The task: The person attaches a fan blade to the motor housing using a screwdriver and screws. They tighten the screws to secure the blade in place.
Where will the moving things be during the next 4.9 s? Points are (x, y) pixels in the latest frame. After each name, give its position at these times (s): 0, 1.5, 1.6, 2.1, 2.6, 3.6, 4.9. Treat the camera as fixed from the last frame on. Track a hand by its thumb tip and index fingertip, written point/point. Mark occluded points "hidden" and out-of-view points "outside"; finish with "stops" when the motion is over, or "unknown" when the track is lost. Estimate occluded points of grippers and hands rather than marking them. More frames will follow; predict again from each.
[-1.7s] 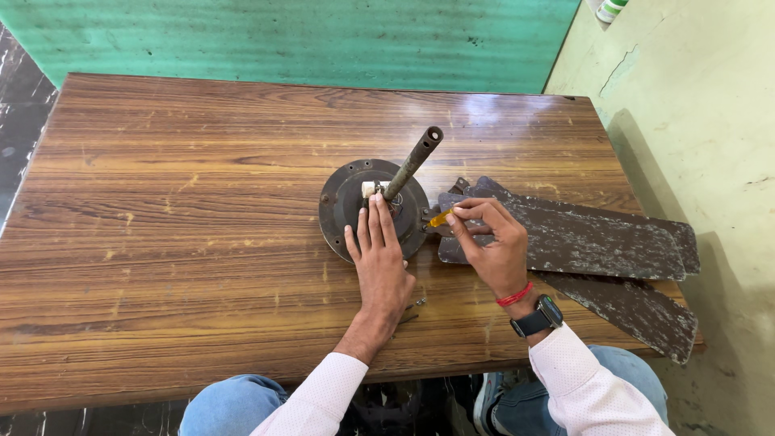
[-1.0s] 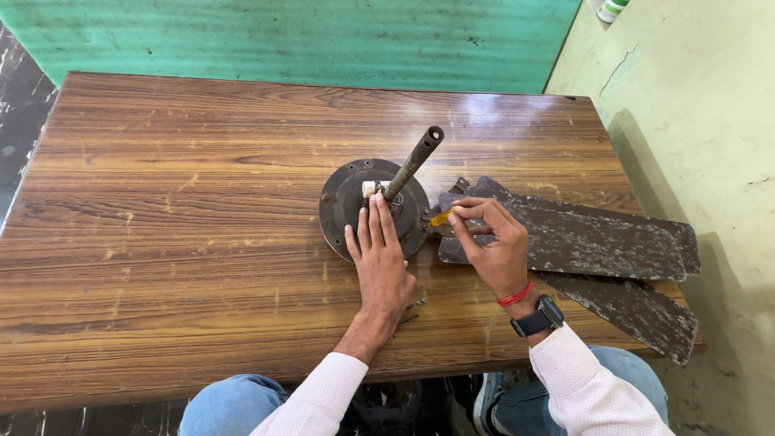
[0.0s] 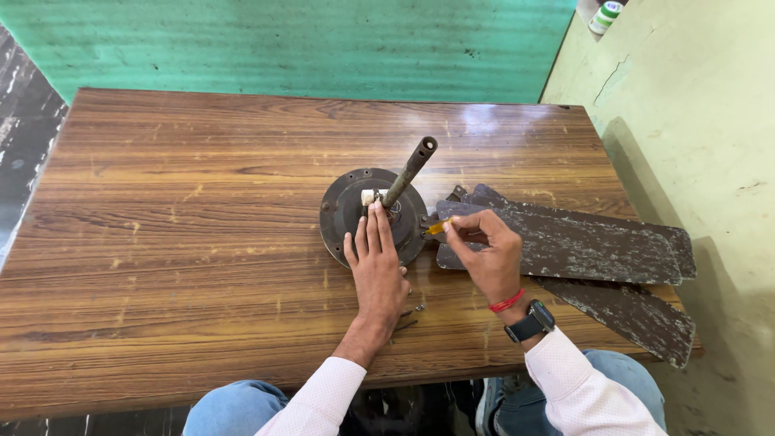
yellow screwdriver: (437, 228) (443, 304) (442, 303) (440, 301) (440, 301) (497, 267) (471, 221)
brown speckled fan blade: (569, 248) (569, 248) (569, 248) (561, 255) (498, 156) (410, 99) (403, 75)
brown speckled fan blade: (602, 220) (602, 220) (602, 220) (602, 220) (602, 220) (564, 241) (576, 239)
left hand: (399, 270)/(375, 207) (426, 213)/(396, 163) (425, 198)/(408, 149) (420, 188)/(417, 175) (423, 186)/(408, 172) (412, 184)/(401, 184) (414, 254)/(390, 171)
right hand: (450, 225)/(456, 224) (466, 292)/(467, 290) (465, 293)/(464, 290) (463, 292)/(463, 287) (463, 292)/(463, 289) (507, 240)/(495, 239) (446, 239)/(448, 202)

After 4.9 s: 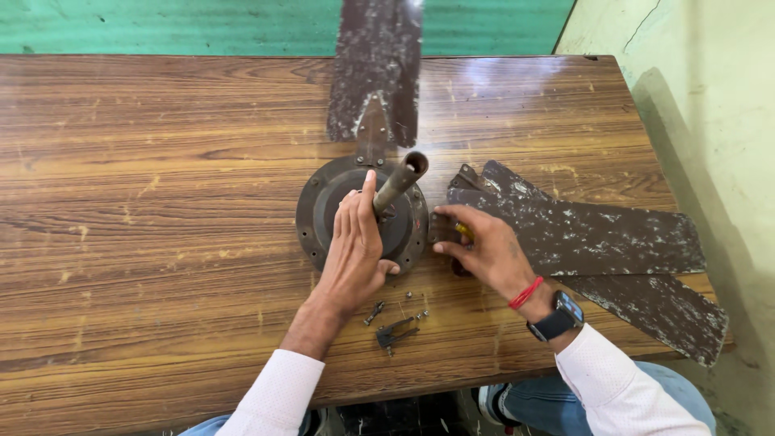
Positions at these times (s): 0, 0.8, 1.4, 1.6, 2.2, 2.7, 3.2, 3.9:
yellow screwdriver: (463, 230) (451, 233) (449, 235) stops
brown speckled fan blade: (378, 63) (309, 81) (307, 99) stops
brown speckled fan blade: (575, 239) (552, 235) (549, 235) stops
left hand: (398, 268)/(367, 178) (406, 245)/(362, 186) stops
right hand: (434, 250)/(436, 208) (424, 245)/(426, 208) stops

